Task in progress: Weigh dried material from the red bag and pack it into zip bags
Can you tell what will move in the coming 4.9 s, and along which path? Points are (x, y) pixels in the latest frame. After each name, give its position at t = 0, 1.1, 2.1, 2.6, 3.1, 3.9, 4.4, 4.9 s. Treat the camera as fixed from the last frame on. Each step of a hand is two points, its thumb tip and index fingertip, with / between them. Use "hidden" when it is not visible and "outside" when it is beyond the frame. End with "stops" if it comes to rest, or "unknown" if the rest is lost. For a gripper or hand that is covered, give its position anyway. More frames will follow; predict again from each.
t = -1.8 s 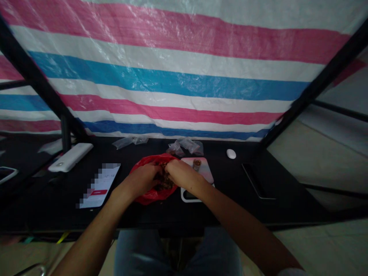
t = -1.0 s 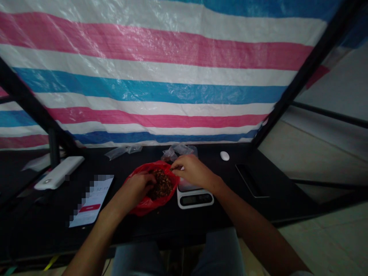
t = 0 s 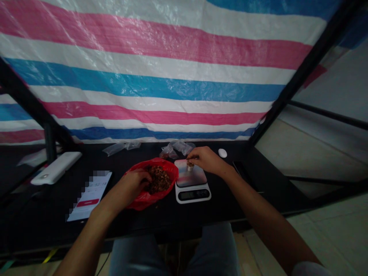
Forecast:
left hand: (147, 181)/(153, 184) (166, 175)/(170, 177) (185, 170)/(189, 166) (177, 163)/(181, 162) (176, 158)/(177, 159) (175, 158)/(179, 161) (171, 159)/(174, 161) (169, 154)/(172, 155)
right hand: (191, 161)/(186, 163) (190, 161)/(187, 161) (188, 158)/(186, 157) (191, 158)/(189, 158) (185, 175)/(182, 177) (184, 176)/(182, 178) (191, 163)/(189, 165) (192, 162)/(188, 164)

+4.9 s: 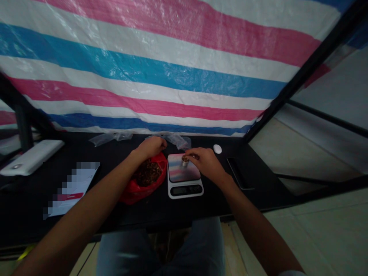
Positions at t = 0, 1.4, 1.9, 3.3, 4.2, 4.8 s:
left hand: (164, 148)/(166, 149) (183, 155)/(185, 156) (183, 154)/(185, 154) (183, 156)/(187, 157) (162, 139)/(163, 129) (151, 155)/(159, 140)
right hand: (187, 157)/(183, 159) (190, 158)/(189, 157) (191, 159)/(187, 157) (192, 156)/(186, 156) (203, 153)/(199, 155) (199, 156)/(196, 161)

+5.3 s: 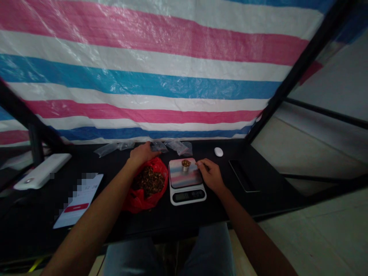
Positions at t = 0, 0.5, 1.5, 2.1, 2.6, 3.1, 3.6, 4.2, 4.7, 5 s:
small clear cup: (186, 165) (186, 165) (183, 162) (178, 157) (174, 151) (169, 145) (178, 150) (185, 151) hidden hidden
small clear zip bag: (154, 150) (159, 152) (172, 157) (166, 155) (159, 150) (153, 145) (151, 144) (164, 144) (170, 144) (171, 145)
right hand: (198, 163)/(196, 167) (192, 169)/(191, 164) (184, 167)/(183, 160) (178, 162)/(174, 158) (171, 156)/(164, 153) (165, 147)/(162, 142) (178, 155)/(173, 145) (177, 155)/(178, 153) (180, 145)/(181, 147) (179, 145)/(181, 149)

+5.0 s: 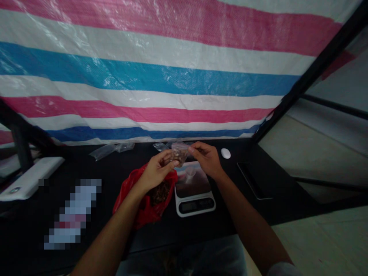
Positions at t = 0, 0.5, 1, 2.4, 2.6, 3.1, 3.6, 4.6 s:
small clear zip bag: (180, 154) (177, 158) (177, 162) (177, 166) (178, 165) (211, 148) (207, 151) (207, 151)
red plastic bag of dried material: (146, 195) (146, 195) (146, 195) (146, 195) (146, 195) (144, 194) (142, 192) (141, 190)
left hand: (183, 162)/(181, 153) (173, 153)/(173, 153) (175, 155)/(175, 156) (178, 159)/(178, 161) (177, 159)/(178, 160) (141, 171)/(137, 176) (140, 157)/(135, 145) (146, 204)/(154, 185)
right hand: (186, 150)/(187, 154) (182, 152)/(184, 157) (179, 156)/(181, 160) (180, 160)/(180, 165) (183, 158)/(183, 162) (207, 141)/(209, 141) (162, 181)/(168, 171) (158, 179)/(153, 183)

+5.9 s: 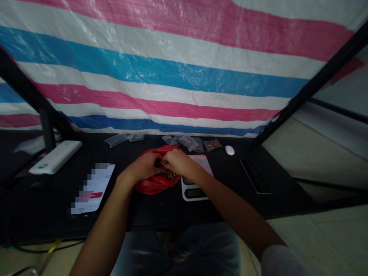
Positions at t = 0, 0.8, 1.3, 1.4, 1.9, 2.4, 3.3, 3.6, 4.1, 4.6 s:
left hand: (161, 168)/(166, 163) (162, 159)/(167, 157) (167, 161)/(170, 159) (167, 161)/(171, 160) (170, 162)/(174, 161) (169, 162)/(173, 161) (173, 163)/(174, 163) (175, 163)/(176, 163) (176, 162)/(177, 161) (199, 161)/(201, 165)
right hand: (166, 164)/(164, 165) (178, 155)/(171, 157) (202, 159)/(197, 164) (202, 160)/(197, 164) (200, 162)/(198, 166) (198, 162)/(191, 163) (202, 158)/(199, 158) (202, 169)/(203, 168) (203, 161)/(200, 161) (207, 140)/(204, 147)

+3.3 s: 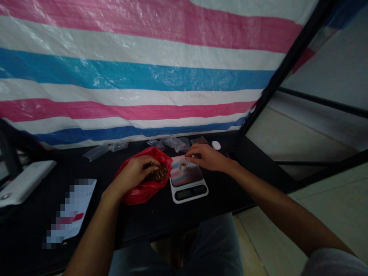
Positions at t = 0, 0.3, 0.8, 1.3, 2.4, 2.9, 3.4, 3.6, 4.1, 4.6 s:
left hand: (159, 168)/(160, 167) (161, 168)/(162, 167) (161, 166)/(163, 165) (184, 162)/(187, 166) (186, 164)/(193, 162) (188, 159)/(196, 158) (158, 176)/(164, 173) (156, 175)/(162, 174) (156, 170)/(160, 172) (184, 161)/(188, 165)
right hand: (187, 158)/(185, 159) (190, 169)/(191, 168) (189, 160)/(186, 162) (191, 139)/(190, 147) (189, 146)/(190, 153) (189, 147)/(190, 155) (188, 147)/(193, 156) stops

